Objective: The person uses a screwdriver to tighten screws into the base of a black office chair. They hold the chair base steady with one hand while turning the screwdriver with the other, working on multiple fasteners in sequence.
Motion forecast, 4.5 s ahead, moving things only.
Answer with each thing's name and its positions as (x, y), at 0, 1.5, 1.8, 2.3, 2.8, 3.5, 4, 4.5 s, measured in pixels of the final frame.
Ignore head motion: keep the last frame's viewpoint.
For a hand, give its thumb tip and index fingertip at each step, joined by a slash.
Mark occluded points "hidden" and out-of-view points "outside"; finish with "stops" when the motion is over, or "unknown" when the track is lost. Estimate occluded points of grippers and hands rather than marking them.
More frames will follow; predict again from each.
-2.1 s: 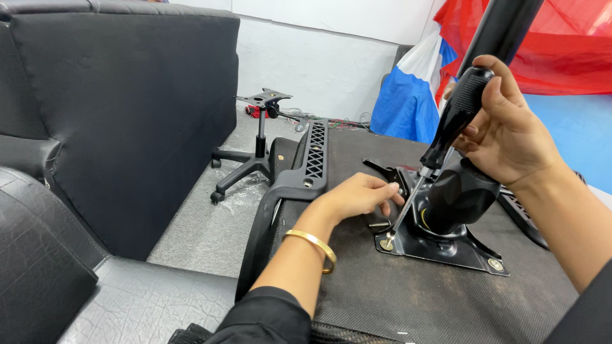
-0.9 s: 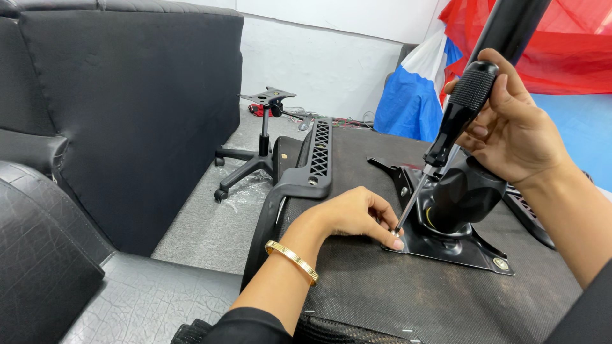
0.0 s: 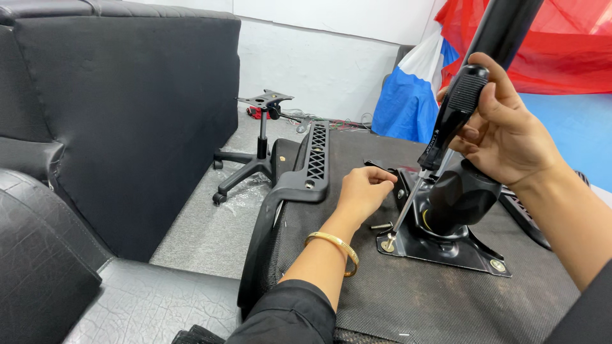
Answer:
right hand: (491, 85)/(474, 58) (497, 78)/(475, 62) (495, 81)/(472, 58) (497, 81)/(473, 60) (499, 79)/(473, 62) (509, 77)/(479, 62) (498, 80)/(474, 59) (492, 90)/(479, 59)

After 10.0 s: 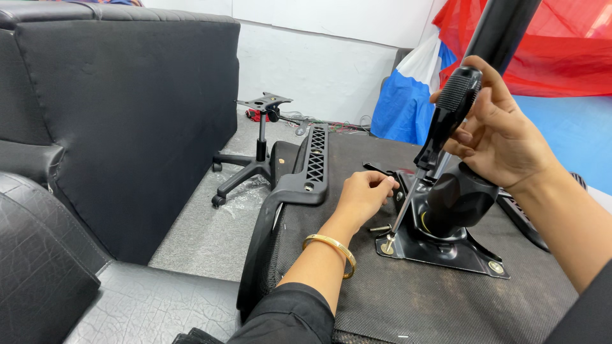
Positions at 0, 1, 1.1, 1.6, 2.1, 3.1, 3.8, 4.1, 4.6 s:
right hand: (486, 93)/(472, 60) (478, 89)/(468, 59) (490, 88)/(470, 61) (484, 89)/(467, 60) (474, 90)/(465, 56) (486, 89)/(470, 61) stops

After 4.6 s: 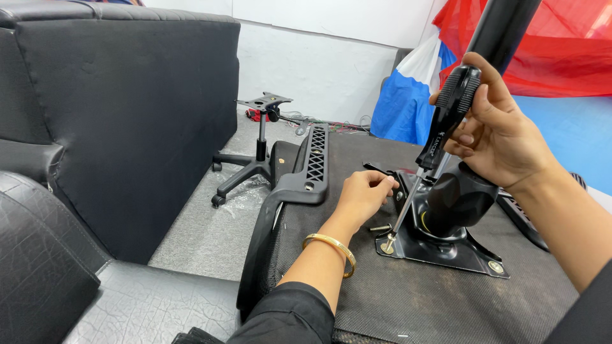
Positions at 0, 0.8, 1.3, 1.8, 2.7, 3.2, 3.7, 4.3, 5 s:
left hand: (392, 180)/(396, 185) (392, 175)/(396, 186) (391, 176)/(396, 186) (391, 176)/(396, 186) (391, 176)/(396, 186) (392, 176)/(396, 187) (407, 168)/(418, 202) (416, 196)/(432, 204) (415, 191)/(421, 196)

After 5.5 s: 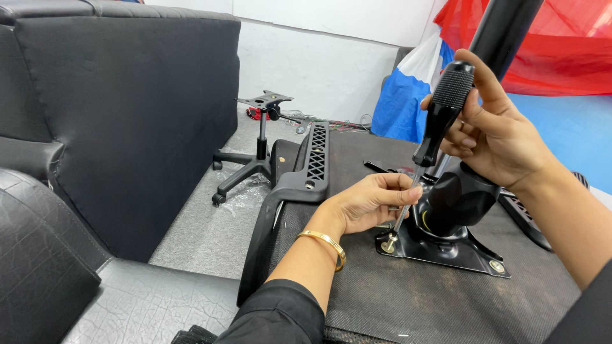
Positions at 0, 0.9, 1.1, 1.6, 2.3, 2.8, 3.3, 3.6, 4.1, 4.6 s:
black-handled screwdriver: (428, 147) (434, 146) (434, 145) (433, 145) (448, 131) (556, 174) (470, 295) (458, 288) (452, 283) (444, 270)
brass bolt: (391, 241) (390, 241) (392, 237) (392, 238) (392, 219) (388, 223) (367, 201) (364, 200) (365, 198) (372, 183)
brass washer: (387, 247) (387, 247) (387, 247) (387, 247) (387, 231) (365, 247) (365, 247) (364, 247) (366, 242) hidden
left hand: (417, 191)/(412, 193) (391, 244)/(417, 225) (389, 251)/(410, 236) (393, 248)/(408, 229) (401, 222)/(407, 206) (396, 216)/(400, 206) (374, 186)/(371, 186) (375, 187)/(372, 187) (375, 185)/(371, 184) (374, 168)/(372, 173)
right hand: (472, 92)/(461, 55) (473, 92)/(466, 58) (477, 93)/(468, 58) (486, 86)/(466, 53) (504, 69)/(491, 51) outside/(563, 72) (371, 253)/(361, 236) (364, 259)/(362, 236) (363, 248)/(371, 236) (375, 203)/(385, 203)

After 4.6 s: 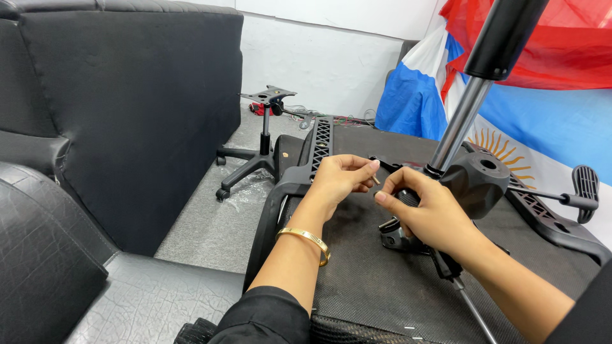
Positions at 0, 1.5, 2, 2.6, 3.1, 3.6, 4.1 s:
black-handled screwdriver: (447, 265) (434, 252) (434, 252) (446, 257) (447, 258) (436, 271) (492, 233)
brass bolt: (375, 178) (376, 168) (375, 176) (385, 175) (393, 181) (380, 191) (380, 200)
brass washer: hidden (379, 169) (374, 177) (384, 175) (392, 181) hidden hidden
left hand: (376, 163)/(375, 168) (382, 155)/(383, 171) (383, 159)/(385, 173) (382, 154)/(388, 175) (388, 170)/(396, 174) (371, 189)/(373, 182) (381, 169)/(382, 168)
right hand: (377, 198)/(388, 198) (380, 169)/(380, 169) (372, 183)/(375, 173) (378, 182)/(386, 169) (386, 181)/(397, 162) (370, 211)/(370, 190) (475, 129)/(454, 139)

